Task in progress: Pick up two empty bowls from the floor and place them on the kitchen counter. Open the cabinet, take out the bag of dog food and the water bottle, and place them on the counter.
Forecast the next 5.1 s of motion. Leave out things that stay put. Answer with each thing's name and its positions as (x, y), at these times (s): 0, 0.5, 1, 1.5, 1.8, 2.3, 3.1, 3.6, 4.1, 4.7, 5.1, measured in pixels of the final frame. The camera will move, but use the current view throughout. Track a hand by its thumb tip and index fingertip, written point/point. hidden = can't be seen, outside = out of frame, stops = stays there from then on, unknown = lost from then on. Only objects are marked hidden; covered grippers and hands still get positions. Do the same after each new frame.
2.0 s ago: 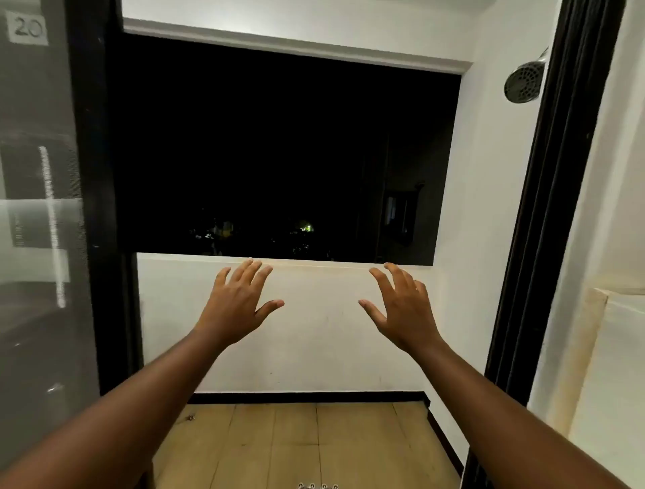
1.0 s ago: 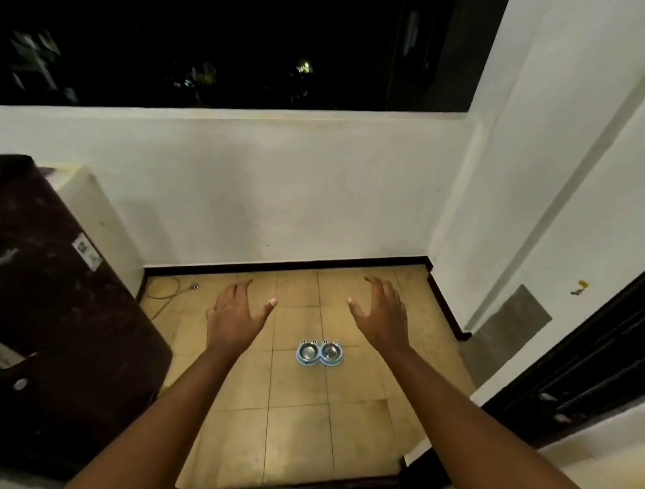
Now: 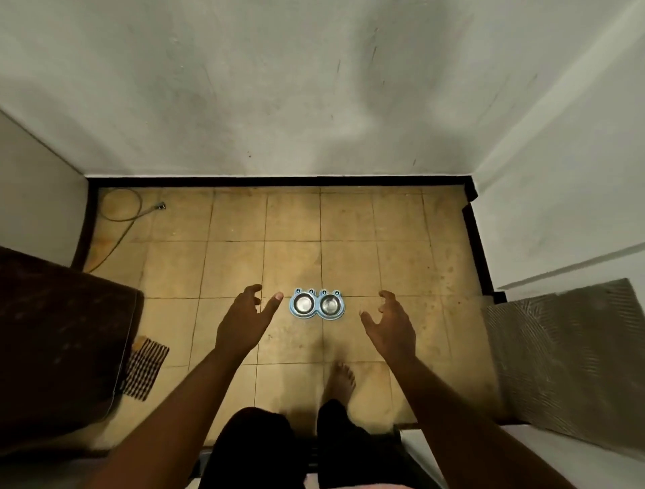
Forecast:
small steel bowl: (303, 303) (303, 303) (302, 303) (300, 302) (316, 285) (382, 337) outside outside outside outside hidden
small steel bowl: (331, 305) (331, 305) (328, 305) (332, 310) (359, 313) (415, 423) outside hidden outside hidden hidden
left hand: (281, 291)/(261, 284) (293, 279)/(277, 282) (298, 307)/(287, 306) (294, 303)/(292, 304) (302, 286)/(301, 293) (360, 320)/(364, 327) outside outside outside outside unknown
right hand: (362, 313)/(379, 294) (339, 299)/(349, 299) (332, 309)/(341, 313) (342, 316)/(344, 318) (367, 324)/(368, 324) (424, 454)/(422, 454) outside unknown

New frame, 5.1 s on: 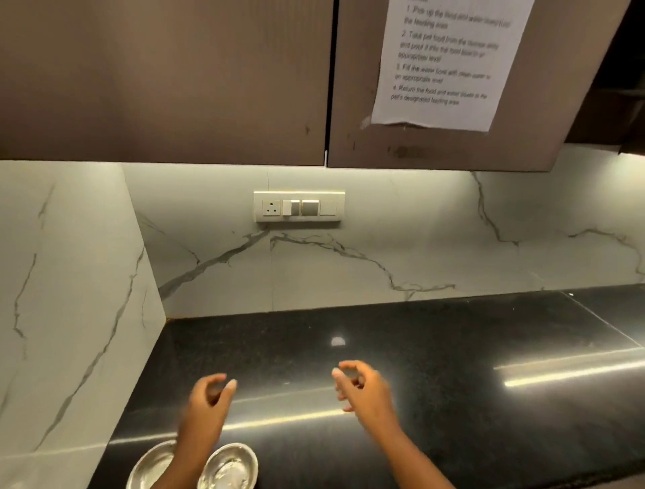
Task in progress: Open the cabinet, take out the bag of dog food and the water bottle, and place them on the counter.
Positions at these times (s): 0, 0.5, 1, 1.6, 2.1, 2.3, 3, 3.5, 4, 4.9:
brown cabinet door with instruction sheet: (462, 76) (462, 76) outside outside outside outside (598, 138) stops
red and black dog food bag: hidden hidden hidden (402, 33) (402, 33) (402, 33) (402, 33) (402, 33) (397, 43) (433, 20)
left hand: (235, 388)/(228, 382) (345, 196)/(333, 201) (377, 153)/(365, 154) (584, 177)/(544, 123) outside outside outside (433, 111)/(401, 70) (383, 34)/(334, 62) (418, 85)/(365, 63)
right hand: (334, 376)/(337, 371) (397, 170)/(379, 186) (410, 134)/(387, 144) (564, 181)/(531, 189) outside outside outside (490, 133)/(497, 129) (398, 87)/(423, 56) (425, 86)/(448, 53)

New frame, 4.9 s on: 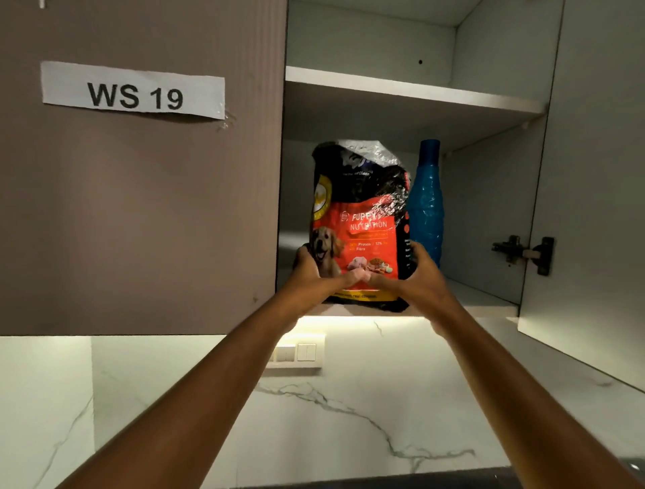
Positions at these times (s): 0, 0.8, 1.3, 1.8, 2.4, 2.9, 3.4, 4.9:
red and black dog food bag: (361, 227) outside outside outside outside stops
blue plastic water bottle: (426, 210) (426, 210) (426, 210) (426, 210) (426, 210) (426, 210) (426, 210) outside
left hand: (360, 274)/(318, 247) outside/(288, 463) outside outside outside (379, 317)/(381, 307) (401, 260)/(390, 247) outside/(418, 456)
right hand: (365, 277)/(394, 241) outside outside outside outside (415, 342)/(432, 324) (421, 248)/(456, 232) outside

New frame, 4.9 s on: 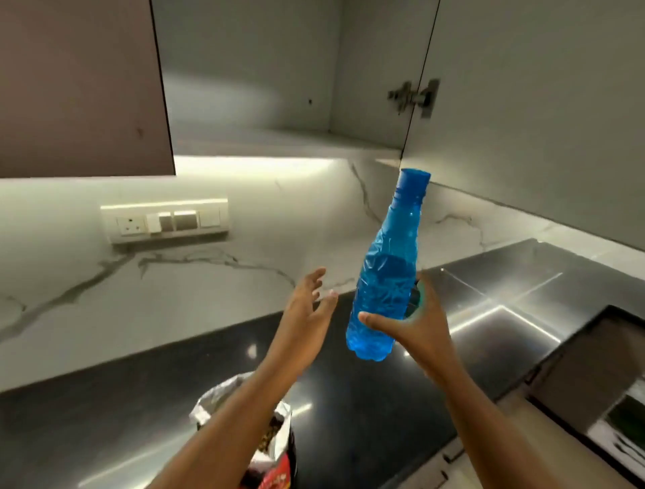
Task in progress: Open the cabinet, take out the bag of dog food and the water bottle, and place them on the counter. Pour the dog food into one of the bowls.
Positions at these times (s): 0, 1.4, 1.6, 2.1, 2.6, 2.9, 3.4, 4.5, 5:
red and black dog food bag: (257, 434) (257, 434) (257, 434) (257, 434) (233, 463) (239, 457) (244, 441) outside outside
blue plastic water bottle: (388, 270) (355, 420) (372, 420) stops
left hand: (332, 292)/(326, 268) (339, 469)/(321, 436) (340, 483)/(330, 449) outside outside/(207, 430) outside/(207, 446) outside/(206, 456) outside outside
right hand: (361, 318)/(392, 282) (346, 464)/(364, 412) (360, 482)/(381, 434) outside/(308, 447) outside/(263, 435) outside/(270, 441) outside/(267, 433) outside outside

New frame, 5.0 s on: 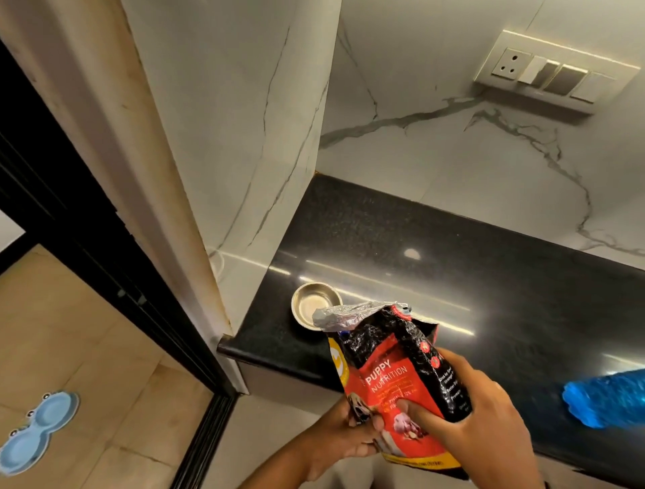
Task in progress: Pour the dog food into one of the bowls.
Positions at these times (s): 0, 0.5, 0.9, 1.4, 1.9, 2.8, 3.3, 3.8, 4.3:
red and black dog food bag: (398, 383) (385, 352) (391, 358) (387, 352) (388, 338) (395, 339) (400, 341) (390, 342) (406, 339)
left hand: (392, 424)/(382, 396) (387, 395)/(379, 376) (393, 404)/(382, 376) (394, 395)/(393, 375) (395, 377)/(396, 363) (407, 376)/(409, 364) (411, 381)/(410, 369) (406, 378)/(405, 366) (426, 378)/(426, 364)
right hand: (403, 413)/(430, 351) (393, 376)/(418, 328) (393, 375)/(416, 331) (386, 364)/(410, 319) (388, 347)/(411, 305) (398, 349)/(416, 307) (403, 353)/(420, 304) (393, 354)/(409, 301) (409, 346)/(424, 294)

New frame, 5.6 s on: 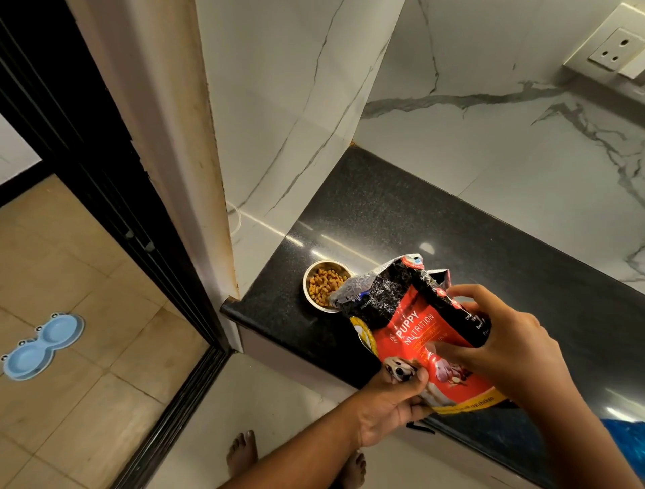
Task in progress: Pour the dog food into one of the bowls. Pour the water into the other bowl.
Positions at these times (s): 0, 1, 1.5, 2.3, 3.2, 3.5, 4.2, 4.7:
red and black dog food bag: (421, 333) (452, 358) (491, 341) (569, 330) (548, 330) stops
blue plastic water bottle: (627, 444) (627, 444) (627, 444) (627, 444) (627, 444) (627, 444) (627, 444) (634, 421)
left hand: (430, 375)/(435, 365) (437, 403)/(420, 363) (455, 389)/(439, 324) (526, 363)/(536, 312) (522, 366)/(511, 323) (544, 417)/(537, 369) outside outside/(644, 425)
right hand: (425, 348)/(445, 291) (468, 409)/(493, 349) (488, 399)/(515, 355) (565, 368)/(586, 331) (567, 392)/(602, 380) (583, 430)/(616, 422) outside outside

